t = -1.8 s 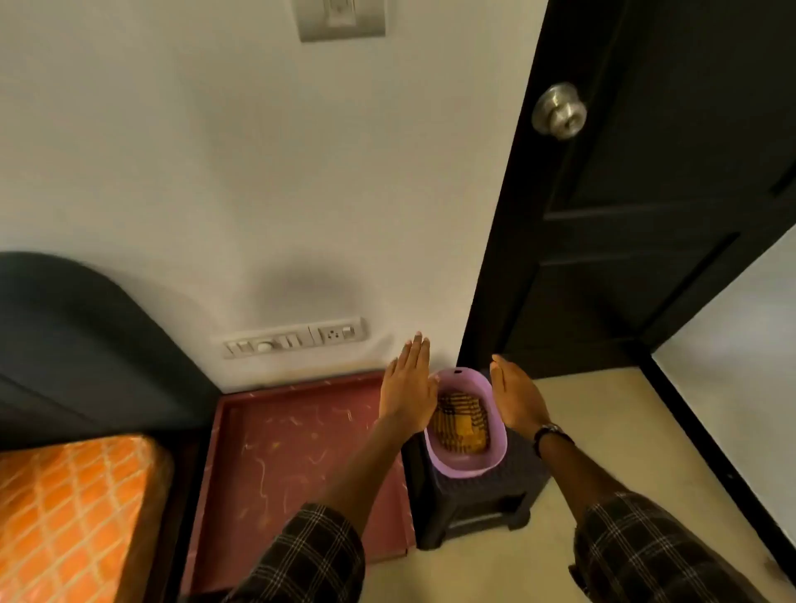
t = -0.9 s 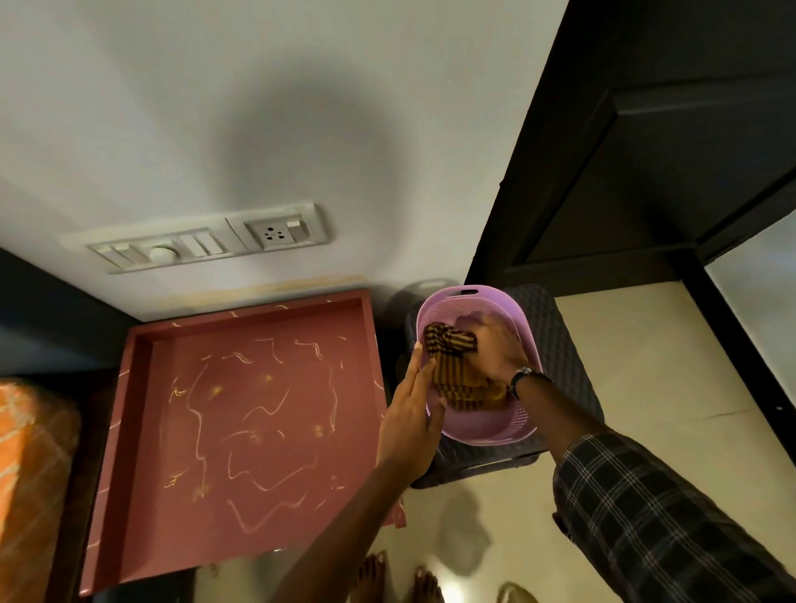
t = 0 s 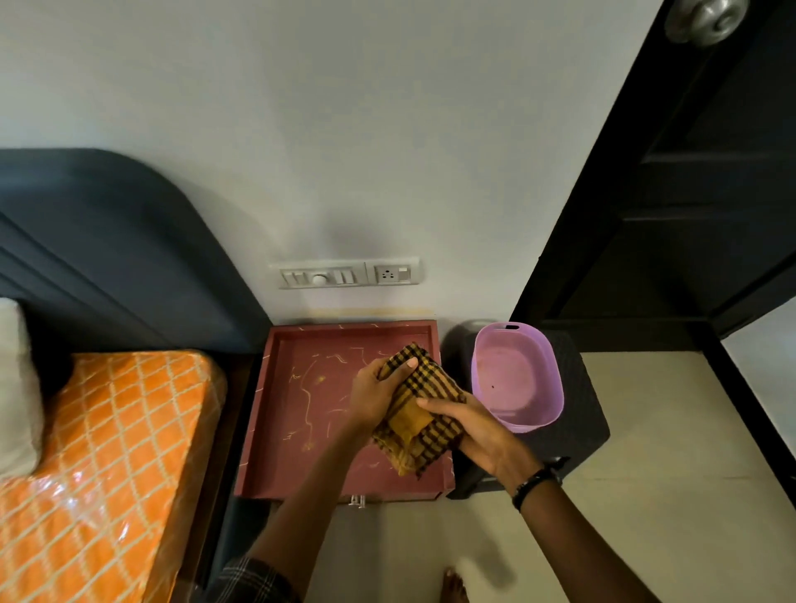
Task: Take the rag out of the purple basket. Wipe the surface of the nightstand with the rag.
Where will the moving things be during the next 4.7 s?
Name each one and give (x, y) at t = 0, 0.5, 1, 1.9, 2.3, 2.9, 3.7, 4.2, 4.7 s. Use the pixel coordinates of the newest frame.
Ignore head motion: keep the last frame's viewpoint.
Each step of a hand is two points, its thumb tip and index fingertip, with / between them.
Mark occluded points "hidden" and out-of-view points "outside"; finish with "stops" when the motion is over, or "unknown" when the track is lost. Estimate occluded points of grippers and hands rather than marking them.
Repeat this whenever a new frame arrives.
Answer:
yellow and black checkered rag: (417, 410) (333, 484) (384, 404) (355, 371) (370, 371) (300, 367) (292, 365) (300, 402) (297, 390)
left hand: (414, 361)/(411, 373) (311, 442)/(321, 432) (289, 418)/(296, 394) (282, 424)/(289, 401) (285, 413)/(287, 398) (265, 401)/(265, 387) (253, 399)/(257, 384) stops
right hand: (418, 403)/(414, 389) (347, 470)/(345, 463) (393, 399)/(396, 384) (367, 365)/(356, 354) (353, 357)/(354, 348) (298, 367)/(290, 358) (295, 366)/(281, 360) (318, 385)/(300, 381) (303, 390)/(289, 380)

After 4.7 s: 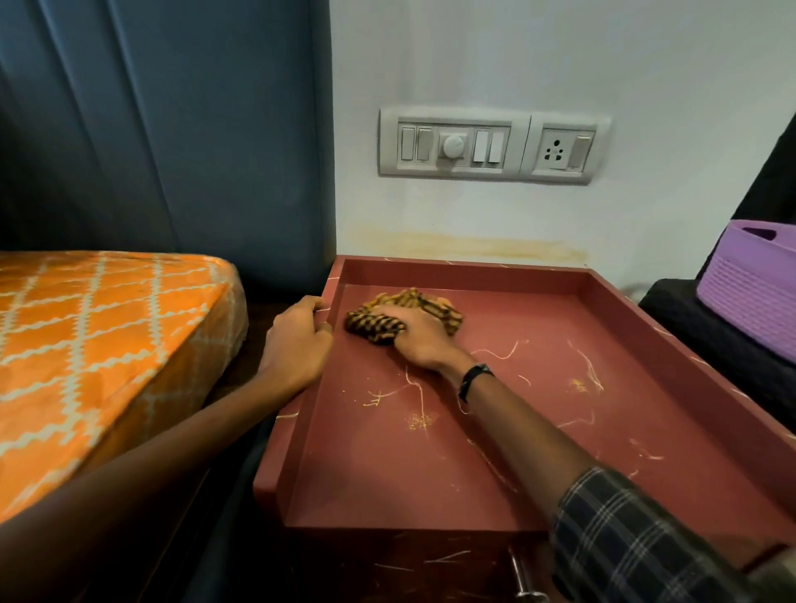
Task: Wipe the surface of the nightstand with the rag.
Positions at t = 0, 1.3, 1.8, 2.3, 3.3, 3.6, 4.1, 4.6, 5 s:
yellow and black checkered rag: (398, 313) (569, 311) (462, 342) (540, 368) (608, 388) (608, 438) (646, 449) (427, 352) (446, 339)
left hand: (325, 315)/(329, 294) (355, 325)/(355, 295) (355, 328)/(358, 303) (354, 329)/(356, 306) (349, 336)/(357, 316) (353, 339)/(362, 321) (327, 351)/(346, 332) (318, 344)/(333, 325) (318, 346)/(332, 326)
right hand: (397, 332)/(370, 316) (597, 329)/(567, 302) (503, 349)/(474, 328) (534, 383)/(506, 350) (649, 433)/(617, 372) (571, 472)/(550, 404) (634, 480)/(613, 407) (472, 358)/(445, 319) (427, 353)/(407, 331)

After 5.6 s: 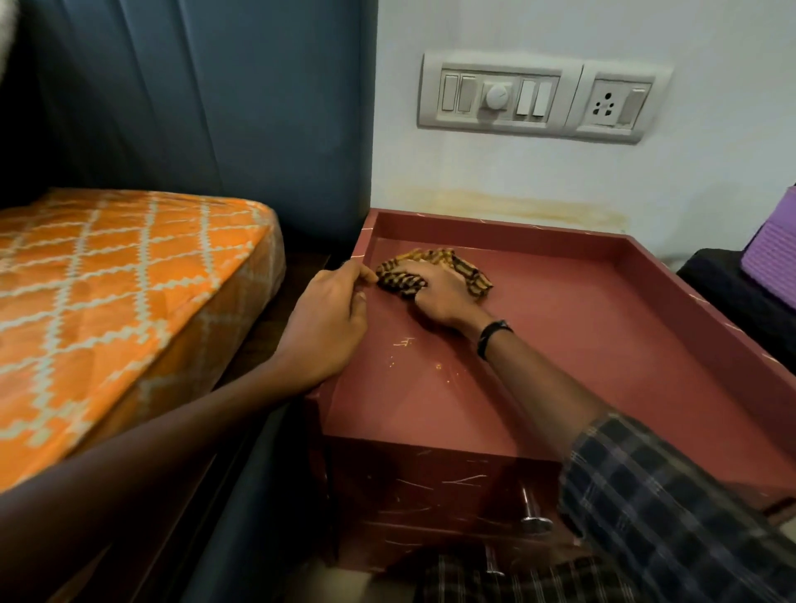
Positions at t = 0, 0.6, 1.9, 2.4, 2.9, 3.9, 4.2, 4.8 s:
yellow and black checkered rag: (425, 272) (390, 404) (622, 388) (473, 418) (511, 380) (531, 285) (394, 316) (458, 254)
right hand: (415, 291)/(392, 277) (450, 457)/(361, 434) (646, 430)/(607, 353) (446, 496)/(399, 417) (531, 348)/(544, 314) (503, 275)/(517, 270) (389, 313)/(382, 291) (423, 252)/(447, 248)

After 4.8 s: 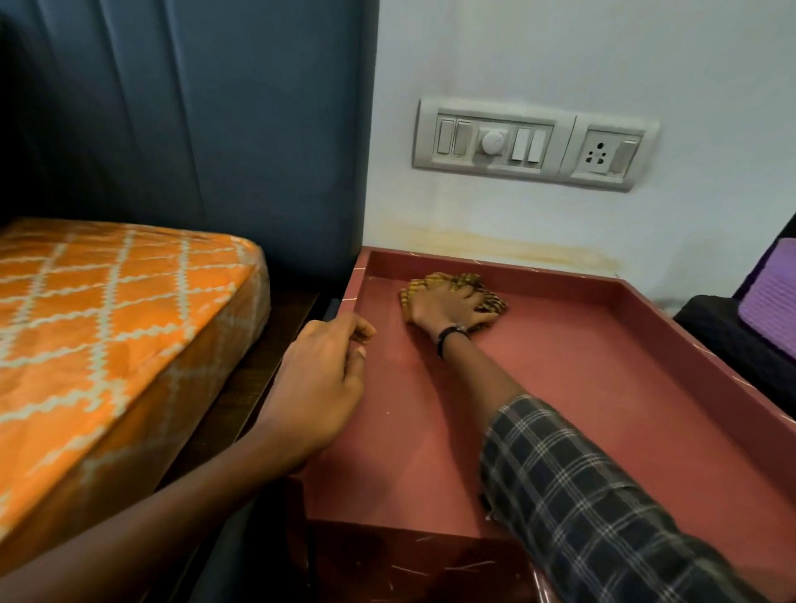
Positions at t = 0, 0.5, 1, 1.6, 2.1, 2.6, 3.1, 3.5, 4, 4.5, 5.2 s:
yellow and black checkered rag: (453, 296) (385, 299) (384, 301) (390, 478) (504, 332) (642, 387) (468, 412) (465, 491) (341, 366) (349, 365) (364, 285)
left hand: (357, 338)/(375, 321) (359, 340)/(375, 322) (356, 335)/(372, 318) (357, 339)/(372, 319) (367, 351)/(384, 330) (368, 355)/(381, 336) (368, 350)/(379, 329) (317, 302)/(340, 306) (270, 309)/(294, 335) (242, 304)/(270, 332) (322, 304)/(354, 319)
right hand: (417, 294)/(440, 290) (376, 290)/(378, 283) (376, 284)/(375, 274) (364, 528)/(347, 450) (482, 328)/(491, 311) (622, 379)/(638, 365) (414, 443)/(430, 392) (448, 484)/(431, 440) (317, 332)/(341, 307) (313, 370)/(341, 327) (344, 277)/(356, 260)

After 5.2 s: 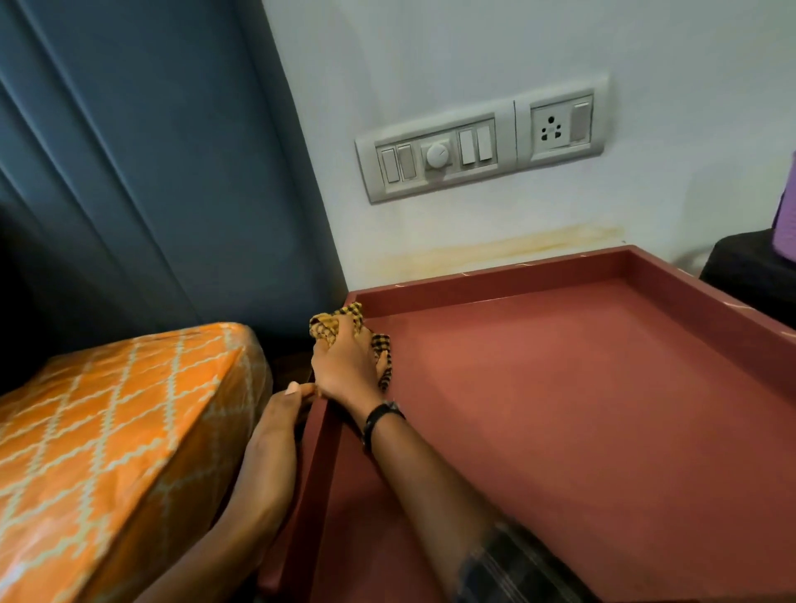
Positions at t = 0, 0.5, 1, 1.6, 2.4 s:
yellow and black checkered rag: (348, 336) (345, 332) (353, 292) (478, 272) (533, 254)
left hand: (291, 378)/(331, 381) (261, 385)/(304, 385) (310, 379)/(327, 363) (327, 391)/(328, 360) (351, 402)/(347, 354)
right hand: (324, 335)/(336, 313) (323, 339)/(332, 320) (338, 308)/(341, 280) (466, 295)/(466, 278) (528, 284)/(523, 261)

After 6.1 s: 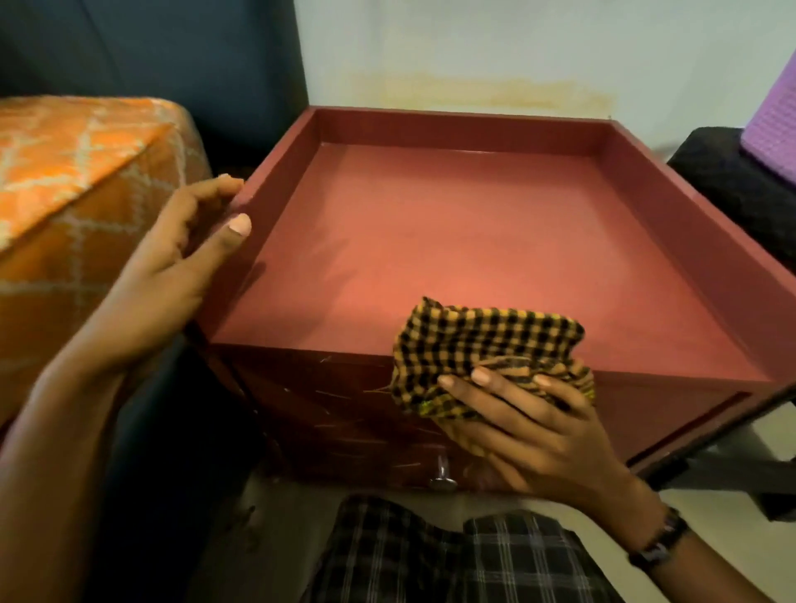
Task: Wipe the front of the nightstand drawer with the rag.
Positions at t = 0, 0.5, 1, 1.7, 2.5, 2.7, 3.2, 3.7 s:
yellow and black checkered rag: (488, 364) (380, 370) (278, 376) (387, 361) (515, 392) (423, 390) (700, 431) (706, 412)

